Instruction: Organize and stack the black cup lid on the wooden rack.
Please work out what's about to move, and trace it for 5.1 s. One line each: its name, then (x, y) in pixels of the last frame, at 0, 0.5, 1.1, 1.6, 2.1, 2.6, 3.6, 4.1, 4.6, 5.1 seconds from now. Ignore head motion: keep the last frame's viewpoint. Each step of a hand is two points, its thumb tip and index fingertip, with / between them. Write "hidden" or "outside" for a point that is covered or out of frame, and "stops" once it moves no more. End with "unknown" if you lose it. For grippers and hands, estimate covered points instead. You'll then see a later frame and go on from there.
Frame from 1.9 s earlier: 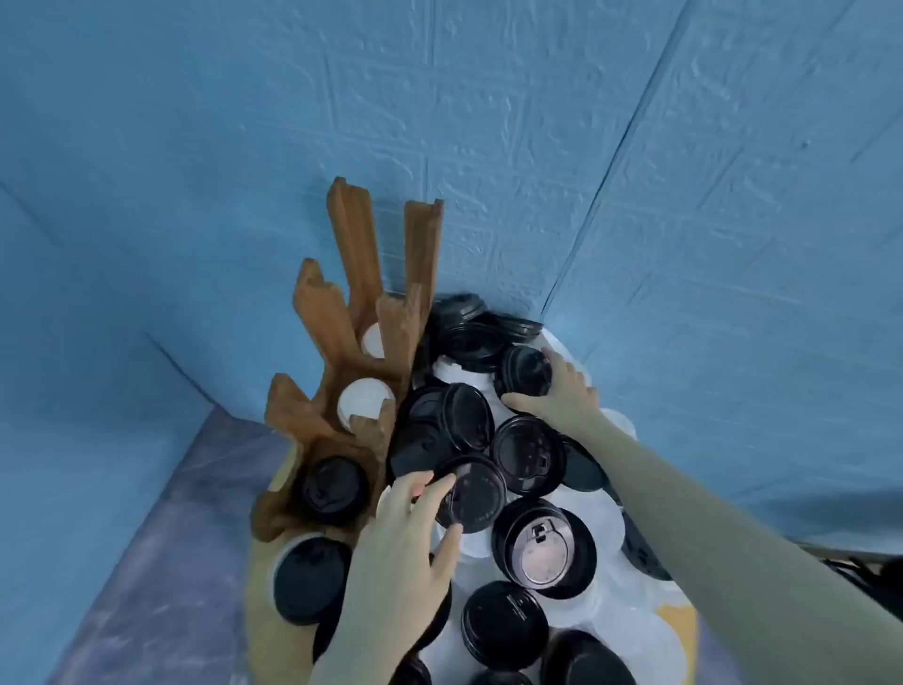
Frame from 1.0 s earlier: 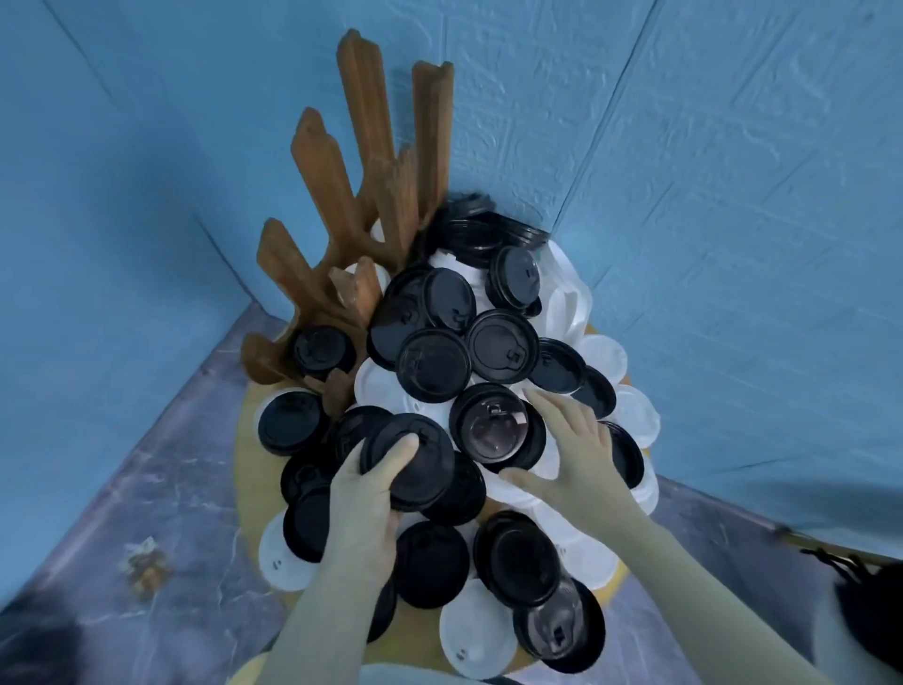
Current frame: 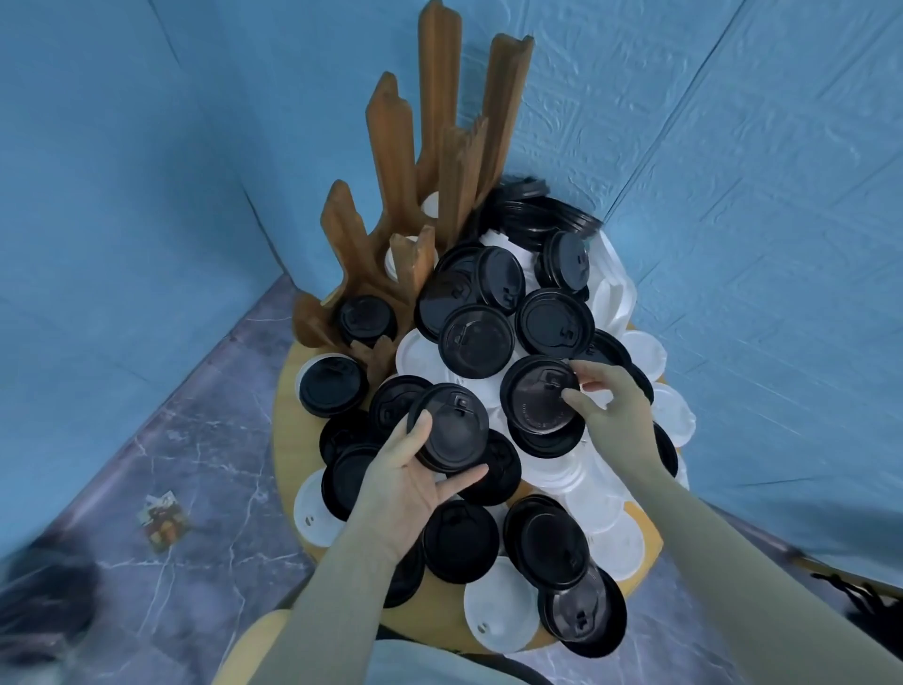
black cup lid stack: (449, 427) (467, 431) (480, 476) (439, 444) (416, 438) (420, 426) (248, 416) (245, 414) (248, 417) (225, 416)
black cup lid: (543, 397) (532, 402) (482, 471) hidden hidden hidden hidden hidden hidden hidden
black cup lid: hidden hidden (528, 405) (521, 402) (518, 412) (496, 399) hidden hidden hidden hidden
black cup lid: (333, 386) (333, 386) (333, 386) (333, 386) (333, 386) (333, 386) (325, 384) (335, 389) (270, 422) hidden
white cup lid: hidden hidden hidden hidden hidden hidden hidden hidden (307, 369) (324, 376)
left hand: (437, 417)/(457, 402) (448, 413)/(470, 403) (492, 466)/(493, 448) (415, 419)/(448, 418) (392, 418)/(426, 412) (391, 417)/(421, 400) (238, 402)/(252, 397) (224, 396)/(237, 387) (249, 396)/(253, 380) (223, 400)/(214, 383)
right hand: (566, 392)/(567, 363) (562, 394)/(557, 367) (510, 466)/(510, 445) (503, 437)/(543, 370) (525, 409)/(537, 371) (523, 387)/(528, 372) (304, 396)/(308, 355) (321, 417)/(310, 361) (233, 448)/(243, 380) (316, 397)/(319, 395)

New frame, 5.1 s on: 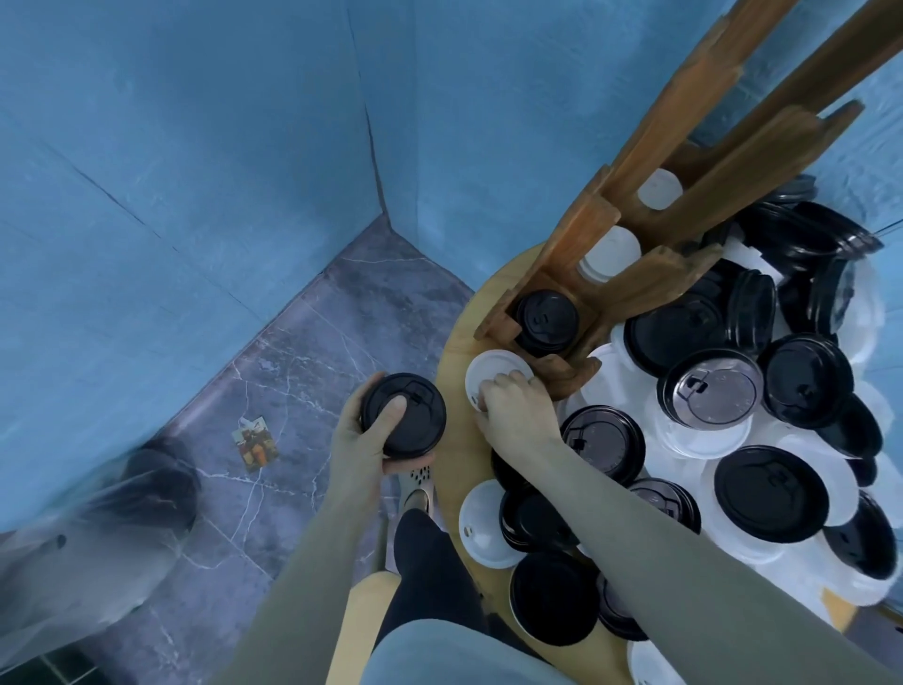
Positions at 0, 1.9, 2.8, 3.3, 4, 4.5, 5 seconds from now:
black cup lid stack: (404, 415) (671, 542) (721, 517) (745, 551) (697, 551) (670, 531) (738, 561)
white cup lid: (497, 380) (885, 388) stops
black cup lid: (770, 493) (770, 493) (798, 474) (709, 516) hidden hidden hidden
black cup lid: hidden hidden hidden (848, 531) (767, 491) (804, 493) (745, 559)
left hand: (405, 399)/(390, 374) (657, 514)/(662, 475) (702, 475)/(706, 444) (764, 542)/(726, 474) (703, 544)/(680, 481) (686, 530)/(657, 466) (747, 552)/(718, 492)
right hand: (483, 400)/(483, 396) (897, 418)/(888, 393) (901, 526)/(820, 504) (811, 553)/(806, 537) (724, 547)/(752, 518) (827, 531)/(822, 530) (812, 570)/(788, 563)

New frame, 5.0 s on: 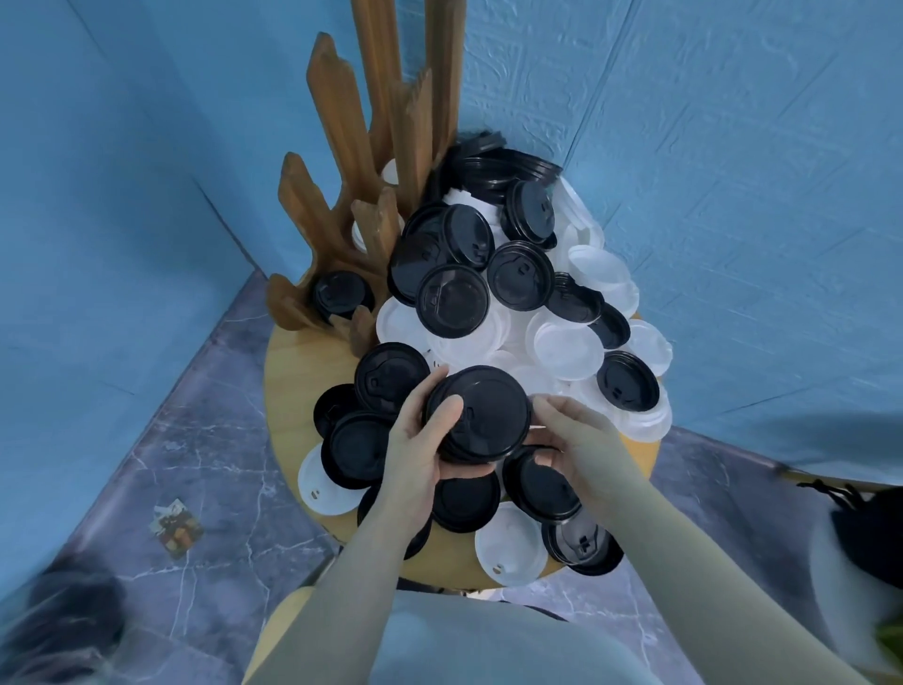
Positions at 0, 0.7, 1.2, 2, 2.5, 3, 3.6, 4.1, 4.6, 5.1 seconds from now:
black cup lid stack: (477, 415) (522, 415) (532, 414) (543, 436) (467, 453) (462, 470) (518, 486) (499, 494) (541, 500) (532, 481)
black cup lid: (628, 381) (628, 381) (632, 384) (545, 433) hidden hidden hidden hidden hidden hidden
black cup lid: (545, 484) (545, 484) (545, 484) (545, 484) (549, 482) (559, 473) (512, 480) hidden hidden hidden
black cup lid: (576, 535) (576, 535) (576, 535) (576, 535) (576, 535) (576, 535) (588, 528) (570, 522) (547, 496) hidden
left hand: (459, 399)/(454, 370) (522, 407)/(510, 371) (530, 406)/(516, 364) (549, 425)/(536, 395) (476, 445)/(457, 410) (448, 446)/(447, 425) (520, 476)/(515, 440) (506, 488)/(493, 448) (524, 452)/(536, 450) (532, 474)/(527, 441)
right hand: (532, 403)/(520, 405) (601, 400)/(608, 379) (647, 405)/(643, 401) (595, 424)/(593, 418) (558, 487)/(580, 441) (542, 505)/(576, 440) (565, 547)/(594, 465) (558, 555)/(587, 490) (542, 544)/(565, 451) (584, 575)/(637, 506)

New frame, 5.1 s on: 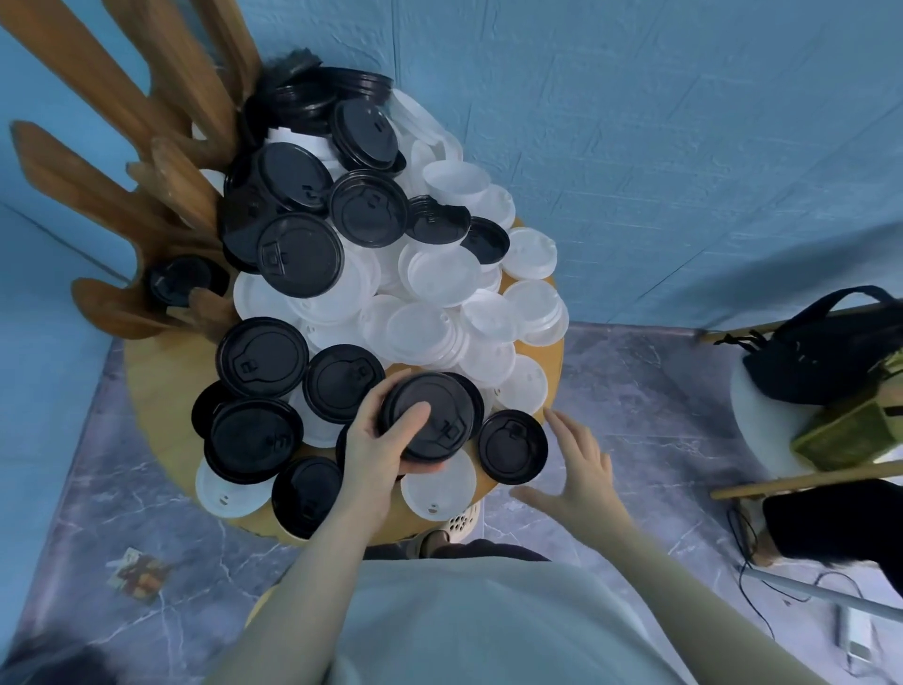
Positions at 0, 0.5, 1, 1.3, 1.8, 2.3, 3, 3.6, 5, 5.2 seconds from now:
black cup lid stack: (429, 415) (425, 419) (425, 392) (430, 371) (383, 337) (335, 332) (352, 332) (364, 339) (321, 334) (329, 336)
black cup lid: (512, 446) (522, 432) (459, 367) (424, 363) hidden hidden hidden hidden hidden hidden
black cup lid: (437, 222) (437, 222) (437, 222) (437, 222) (437, 222) (432, 222) (430, 263) (366, 335) hidden hidden
black cup lid: (368, 209) (368, 209) (368, 209) (368, 209) (368, 209) (368, 209) (368, 209) (368, 209) (314, 318) (326, 324)
left hand: (427, 408)/(415, 377) (429, 407)/(411, 378) (412, 361)/(415, 347) (412, 355)/(408, 332) (369, 325)/(363, 294) (317, 330)/(307, 295) (337, 323)/(325, 298) (357, 331)/(346, 300) (286, 315)/(297, 301) (264, 324)/(304, 306)
right hand: (507, 485)/(544, 406) (513, 477)/(517, 441) (502, 338)/(495, 379) (452, 346)/(469, 343) (402, 321)/(412, 298) (444, 240)/(447, 242) (461, 259)/(462, 256) (383, 303)/(403, 294) (365, 305)/(350, 314) (365, 300)/(362, 305)

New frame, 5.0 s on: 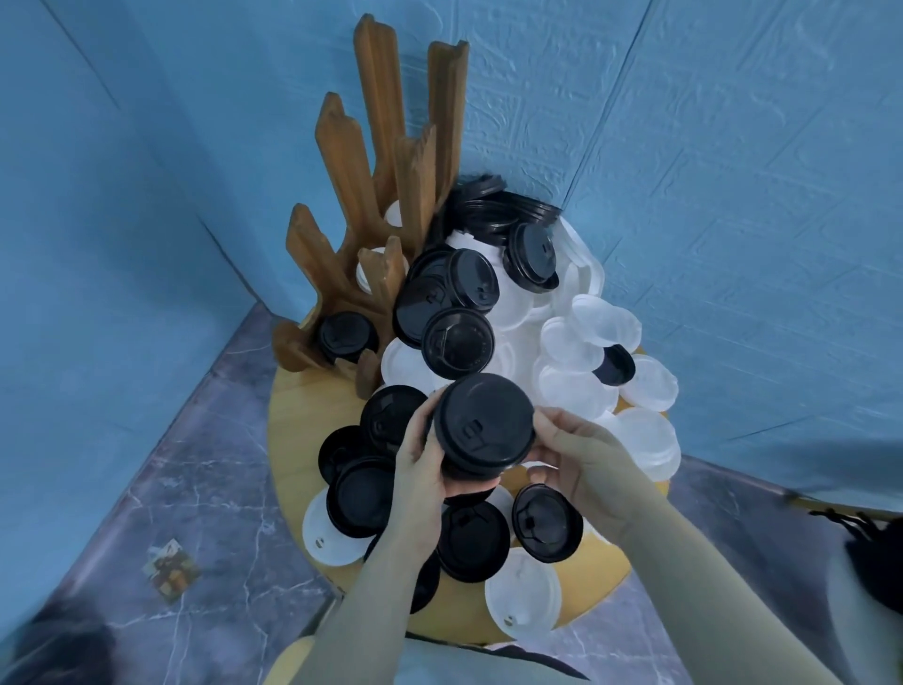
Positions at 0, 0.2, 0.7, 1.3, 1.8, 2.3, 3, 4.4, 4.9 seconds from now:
black cup lid stack: (480, 431) (484, 432) (445, 435) (380, 427) (401, 411) (405, 453) (385, 522) (373, 456) (276, 415)
black cup lid: (457, 343) (457, 343) (457, 343) (462, 344) (407, 402) hidden hidden hidden hidden
black cup lid: (460, 467) (460, 467) (460, 467) (460, 467) (460, 467) (461, 466) (462, 465) (376, 450) hidden
left hand: (458, 407)/(459, 391) (439, 410)/(461, 395) (432, 422)/(427, 398) (361, 411)/(356, 392) (362, 394)/(376, 378) (400, 446)/(388, 419) (394, 519)/(363, 474) (342, 442)/(350, 421) (223, 402)/(252, 410)
right hand: (533, 420)/(508, 419) (527, 411)/(518, 412) (463, 422)/(464, 396) (480, 341)/(489, 318) (438, 392)/(442, 382) (431, 437)/(428, 411) (471, 452)/(479, 423) (405, 450)/(399, 435) (288, 406)/(304, 399)

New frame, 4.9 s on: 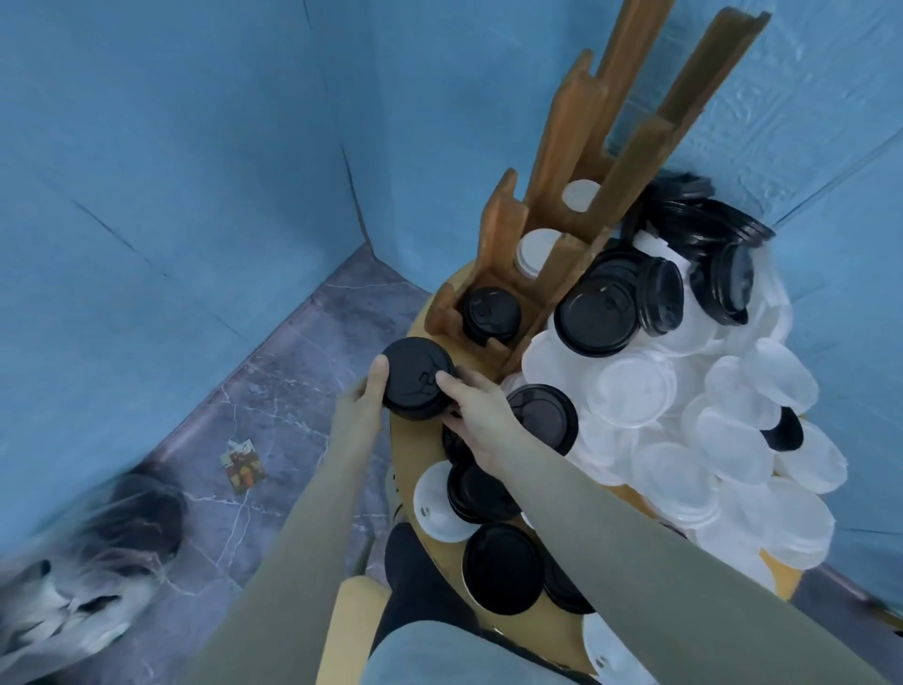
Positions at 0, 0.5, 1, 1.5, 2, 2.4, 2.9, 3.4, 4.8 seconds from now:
black cup lid stack: (416, 377) (438, 365) stops
black cup lid: (540, 419) (540, 419) (540, 419) (537, 427) (579, 444) (597, 467) (614, 474) (556, 457) (568, 405)
left hand: (379, 354)/(394, 366) (412, 356)/(409, 355) (476, 468)/(452, 439) (475, 471)/(460, 444) (478, 469)/(463, 443) (563, 501)/(565, 422) (601, 481)/(577, 463) (563, 446)/(547, 407) (568, 397)/(552, 354)
right hand: (434, 373)/(441, 368) (445, 371)/(463, 345) (545, 457)/(553, 402) (552, 445)/(547, 383) (608, 415)/(610, 412) (624, 452)/(620, 462) (674, 457)/(624, 464) (620, 410)/(626, 387) (603, 401)/(609, 344)

